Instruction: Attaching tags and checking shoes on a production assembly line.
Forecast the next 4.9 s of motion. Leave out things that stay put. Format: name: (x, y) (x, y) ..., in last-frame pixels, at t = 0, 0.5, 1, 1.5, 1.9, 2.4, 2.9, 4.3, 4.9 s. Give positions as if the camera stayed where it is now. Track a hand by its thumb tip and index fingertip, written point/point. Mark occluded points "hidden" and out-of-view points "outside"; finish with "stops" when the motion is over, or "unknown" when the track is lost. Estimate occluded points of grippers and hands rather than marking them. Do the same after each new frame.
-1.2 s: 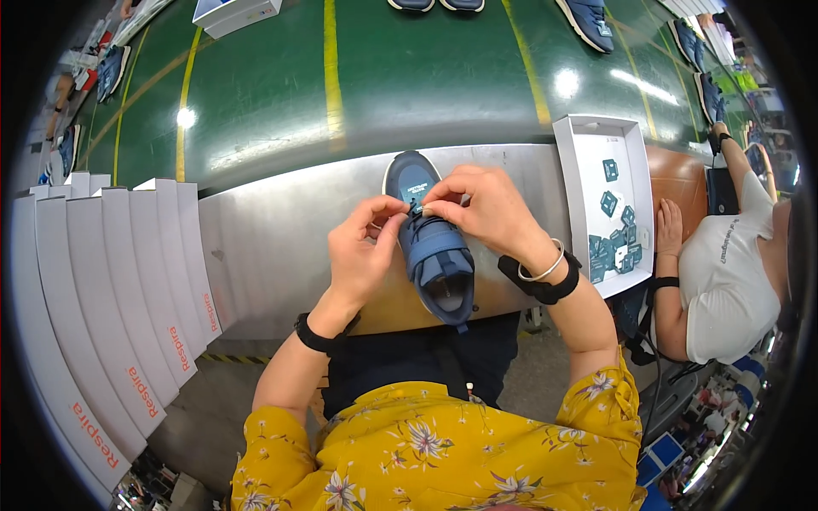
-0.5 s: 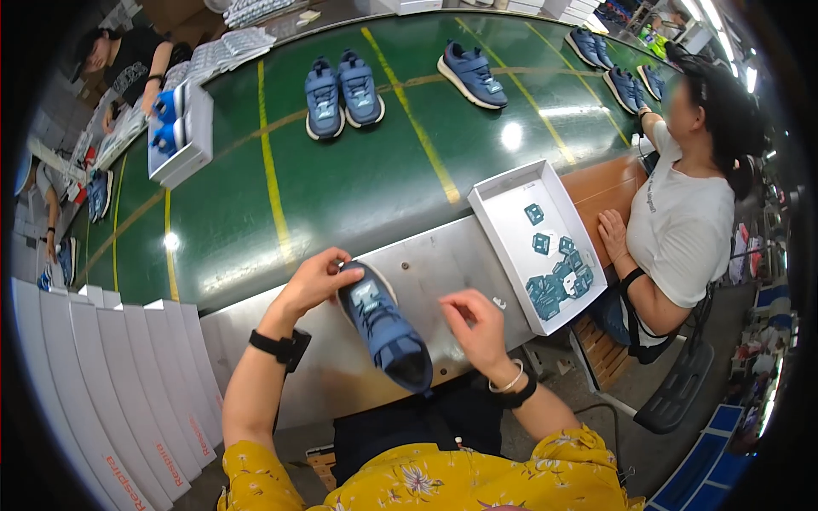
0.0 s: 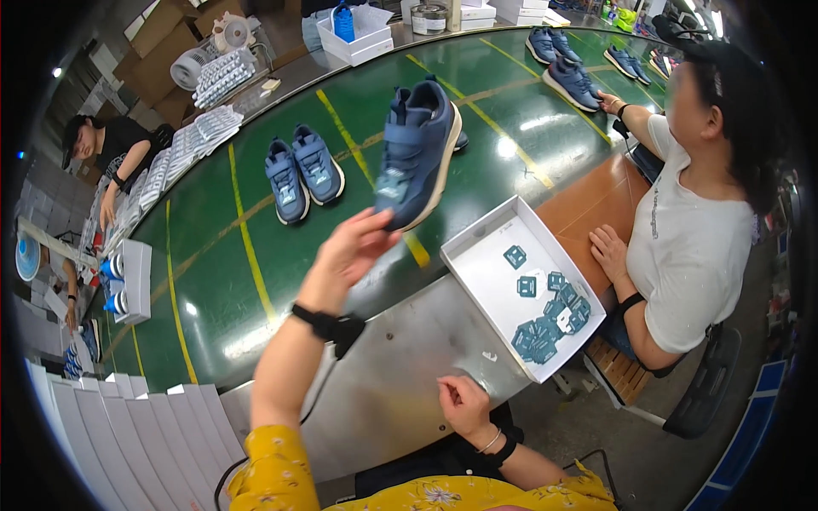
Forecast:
blue sneaker with teal tag: (417, 153) (437, 97) (437, 112) stops
blue sneaker, right foot: (569, 87) (569, 87) (489, 104) (460, 80) (388, 324) (353, 347) (338, 352) (374, 374) (374, 374)
blue sneaker, left foot: (582, 83) (582, 83) (582, 83) (582, 83) (582, 83) (530, 146) (438, 199) (428, 371) (428, 371)
small teal tag: hidden hidden hidden hidden hidden hidden hidden (494, 283) (402, 384)
left hand: (379, 212)/(381, 210) (461, 116)/(463, 119) (487, 137)/(492, 127) (468, 147)/(457, 128) (381, 381)/(372, 367) (366, 414)/(357, 406) (360, 413)/(351, 407) (444, 433)/(438, 416) (393, 396)/(398, 393)
right hand: (442, 386)/(441, 382) (437, 398)/(437, 390) (440, 396)/(438, 391) (440, 393)/(438, 387) (452, 387)/(448, 378) (522, 164)/(524, 142) (473, 261)/(468, 236) (503, 283)/(502, 288) (441, 347)/(431, 335)

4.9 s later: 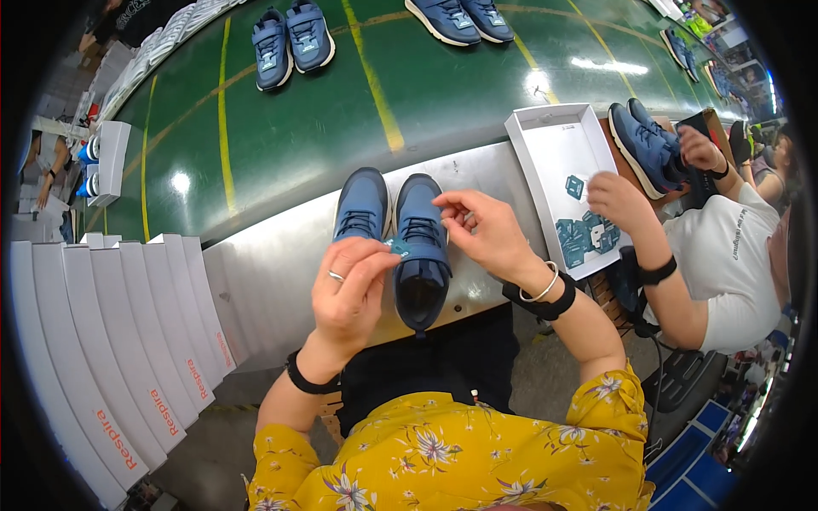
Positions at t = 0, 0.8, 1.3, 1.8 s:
small teal tag: (399, 248) (418, 215) (421, 211) (424, 210)
left hand: (383, 264)/(393, 255) (398, 227)/(407, 219) (403, 227)/(414, 221) (409, 222)/(420, 215)

